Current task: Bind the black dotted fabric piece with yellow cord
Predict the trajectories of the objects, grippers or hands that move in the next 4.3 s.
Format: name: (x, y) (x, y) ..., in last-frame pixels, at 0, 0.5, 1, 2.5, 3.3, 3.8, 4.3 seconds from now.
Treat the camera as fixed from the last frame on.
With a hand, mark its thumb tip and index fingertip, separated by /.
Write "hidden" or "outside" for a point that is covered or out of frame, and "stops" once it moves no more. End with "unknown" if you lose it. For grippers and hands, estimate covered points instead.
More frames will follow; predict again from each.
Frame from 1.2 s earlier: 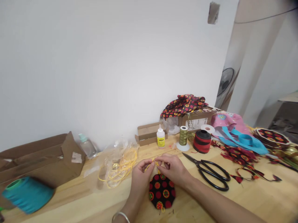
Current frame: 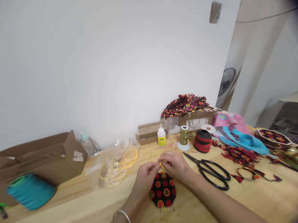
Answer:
short yellow cord: (161, 165) (158, 164) (160, 165) (157, 164) (158, 163) (156, 163) (155, 157)
left hand: (160, 165)/(163, 167) (156, 163)/(157, 165) (159, 166)/(161, 164) (157, 161)/(157, 166) (156, 162)/(157, 162) (156, 162)/(156, 162) (156, 162)/(152, 157)

